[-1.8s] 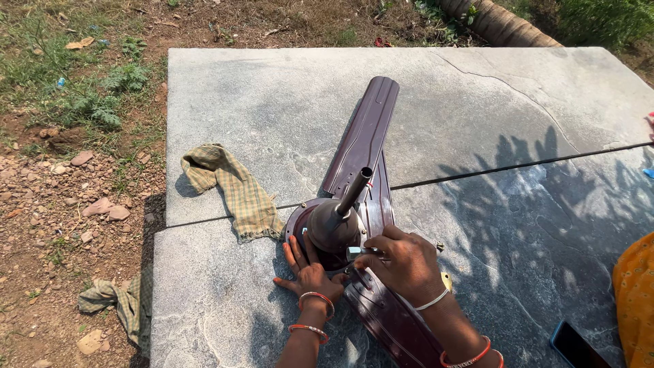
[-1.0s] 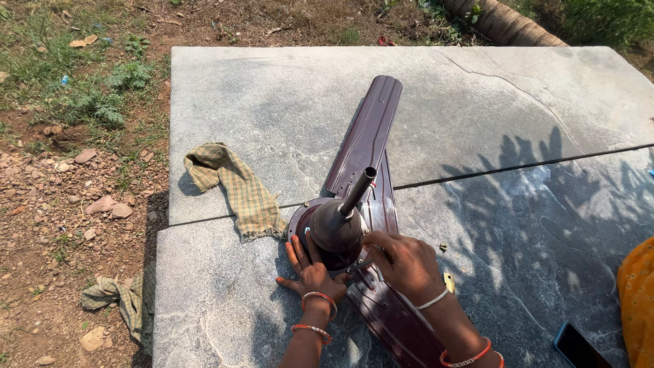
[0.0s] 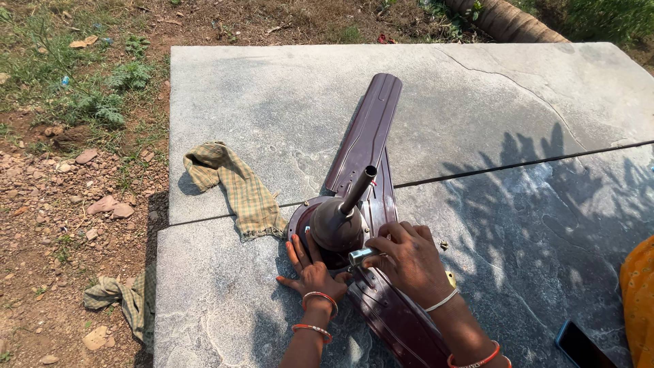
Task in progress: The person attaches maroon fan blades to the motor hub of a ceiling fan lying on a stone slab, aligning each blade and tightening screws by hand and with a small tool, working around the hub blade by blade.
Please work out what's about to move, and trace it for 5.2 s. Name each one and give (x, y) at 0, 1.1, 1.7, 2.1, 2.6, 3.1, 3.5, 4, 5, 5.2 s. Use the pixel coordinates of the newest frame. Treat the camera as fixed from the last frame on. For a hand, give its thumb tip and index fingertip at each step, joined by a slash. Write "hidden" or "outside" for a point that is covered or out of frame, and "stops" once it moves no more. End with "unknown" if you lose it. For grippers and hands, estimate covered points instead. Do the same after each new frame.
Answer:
maroon ceiling fan motor with two blades: (332, 226) (358, 230) (370, 233) (373, 236) (374, 241) (371, 241) (368, 240) (363, 233) (371, 225) (371, 218)
silver T-shaped socket wrench: (360, 257) (416, 259) (421, 268) (428, 274) (423, 279) (427, 281) (421, 277) (408, 264) (402, 246) (400, 235)
left hand: (351, 279)/(307, 236) (377, 277)/(331, 237) (387, 282)/(344, 242) (389, 284)/(346, 244) (391, 292)/(351, 254) (374, 288)/(364, 291) (394, 279)/(395, 283) (387, 268)/(384, 266) (386, 253)/(385, 253) (386, 244)/(385, 245)
right hand: (364, 266)/(370, 246) (421, 270)/(399, 248) (418, 270)/(419, 253) (415, 279)/(424, 263) (416, 279)/(419, 265) (421, 281)/(415, 266) (418, 280)/(414, 266) (399, 272)/(408, 257) (392, 253)/(405, 248) (390, 243)/(402, 239)

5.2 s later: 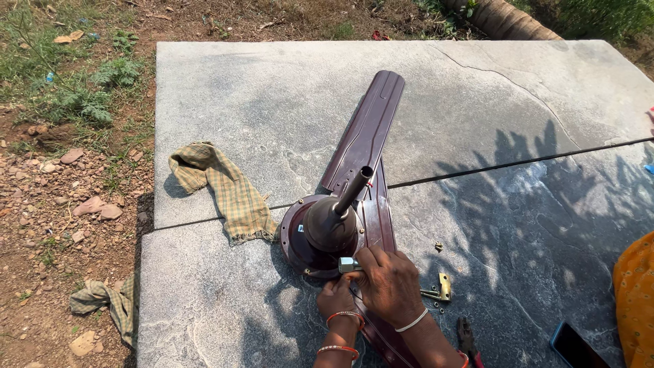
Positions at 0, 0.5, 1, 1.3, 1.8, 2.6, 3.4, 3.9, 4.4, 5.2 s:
maroon ceiling fan motor with two blades: (326, 226) (320, 220) (319, 215) (318, 217) (317, 222) (314, 223) (314, 246) (298, 274) (247, 367) outside
silver T-shaped socket wrench: (348, 265) (359, 261) (415, 221) (414, 238) (409, 251) (403, 262) stops
left hand: (346, 264)/(346, 265) (342, 270)/(340, 271) (341, 263)/(338, 262) (340, 266)/(338, 266) (340, 270)/(337, 276) (300, 273)/(280, 281) (272, 269)/(276, 278) (258, 320)/(261, 325) outside outside
right hand: (340, 271)/(363, 262) (360, 269)/(367, 250) (416, 233)/(425, 218) (413, 253)/(413, 239) (412, 276)/(406, 262) (364, 358)/(367, 276) (400, 367)/(379, 283) (408, 358)/(379, 299) outside outside

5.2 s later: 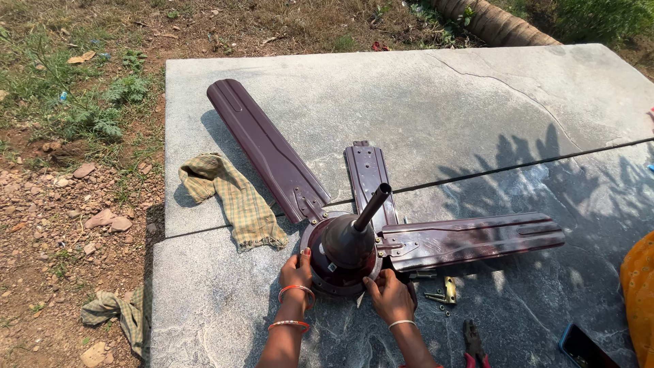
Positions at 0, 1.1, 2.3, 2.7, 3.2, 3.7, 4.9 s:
maroon ceiling fan motor with two blades: (344, 245) (352, 263) (349, 284) (342, 287) (337, 279) (340, 279) (337, 270)
maroon fan blade: (379, 213) (379, 213) (379, 213) (379, 213) (379, 213) (379, 213) (420, 282)
silver T-shaped socket wrench: (419, 274) (419, 274) (434, 278) (434, 289) (433, 266) (435, 283) (435, 283)
left hand: (309, 242)/(307, 259) (328, 294)/(324, 299) (374, 327)/(308, 276) (364, 327)/(315, 278) (358, 311)/(318, 269) (358, 310)/(317, 270) (354, 301)/(316, 262)
right hand: (365, 279)/(378, 279) (386, 276)/(390, 257) (411, 297)/(424, 281) (422, 315)/(429, 303) (410, 289)/(425, 270) (368, 320)/(403, 276) (407, 354)/(449, 312)

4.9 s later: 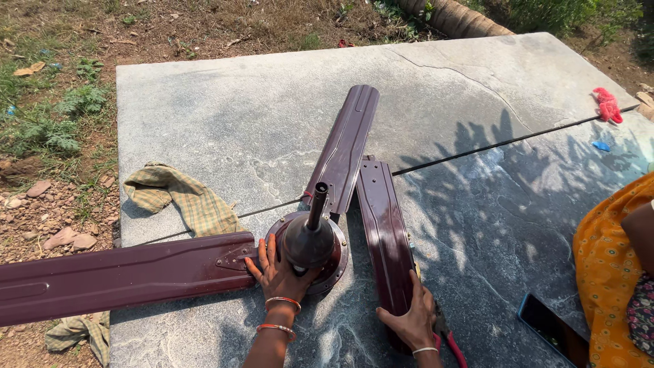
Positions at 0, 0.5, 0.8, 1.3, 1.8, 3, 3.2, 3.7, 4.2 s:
maroon ceiling fan motor with two blades: (308, 243) (307, 240) (309, 240) (309, 240) (309, 240) (312, 240) (312, 241) (315, 241) (313, 231)
maroon fan blade: (386, 245) (410, 255) (404, 256) (395, 264) (387, 266) (406, 318) (403, 328) (401, 328) (398, 321)
left hand: (324, 268)/(285, 236) (316, 268)/(280, 245) (355, 282)/(349, 264) (383, 272)/(379, 264) (381, 284)/(376, 275) (320, 280)/(313, 283) (309, 271)/(308, 277) (318, 272)/(314, 272) (315, 262)/(308, 262)
right hand: (379, 312)/(415, 269) (420, 319)/(418, 284) (442, 328)/(414, 291) (443, 334)/(408, 299) (413, 286)/(411, 269) (391, 351)/(401, 280) (389, 361)/(394, 287) stops

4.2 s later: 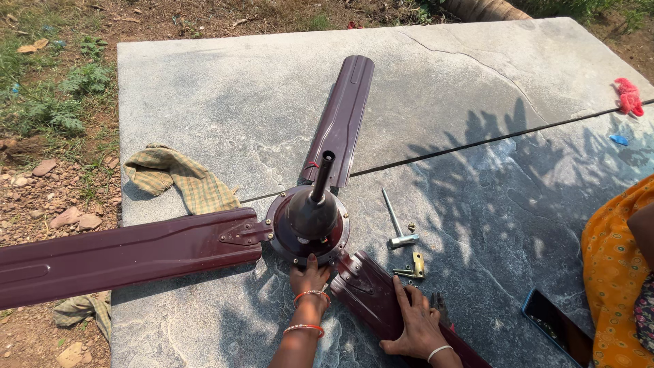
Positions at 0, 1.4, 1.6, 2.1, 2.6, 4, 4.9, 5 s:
maroon ceiling fan motor with two blades: (311, 218) (309, 220) (310, 220) (308, 220) (307, 223) (310, 234) stops
maroon fan blade: (394, 312) (380, 316) (380, 317) (380, 317) (387, 322) (386, 327) stops
left hand: (312, 249)/(305, 249) (336, 258)/(330, 260) (334, 257)/(326, 260) (333, 259)/(322, 261) (334, 264)/(321, 265) (337, 282)/(324, 277) (340, 276)/(327, 279) (340, 276)/(327, 279)
right hand: (387, 351)/(397, 278) (372, 352)/(388, 282) (370, 352)/(388, 281) (368, 354)/(388, 283) (414, 252)/(416, 251) (382, 245)/(385, 246) (344, 263)/(348, 259) (344, 263)/(349, 259)

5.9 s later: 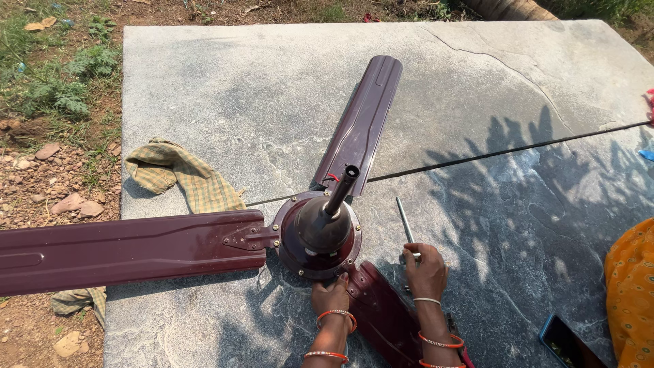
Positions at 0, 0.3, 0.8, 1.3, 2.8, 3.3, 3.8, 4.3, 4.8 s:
maroon fan blade: (394, 326) (397, 328) (395, 326) (394, 326) (392, 326) (385, 331) stops
small brass screw: (425, 243) (425, 243) hidden hidden hidden (352, 259) stops
right hand: (404, 251)/(406, 249) (426, 240)/(427, 239) (416, 244)/(415, 242) (415, 242)/(415, 242) (376, 265)/(371, 254) (359, 273)/(352, 259) stops

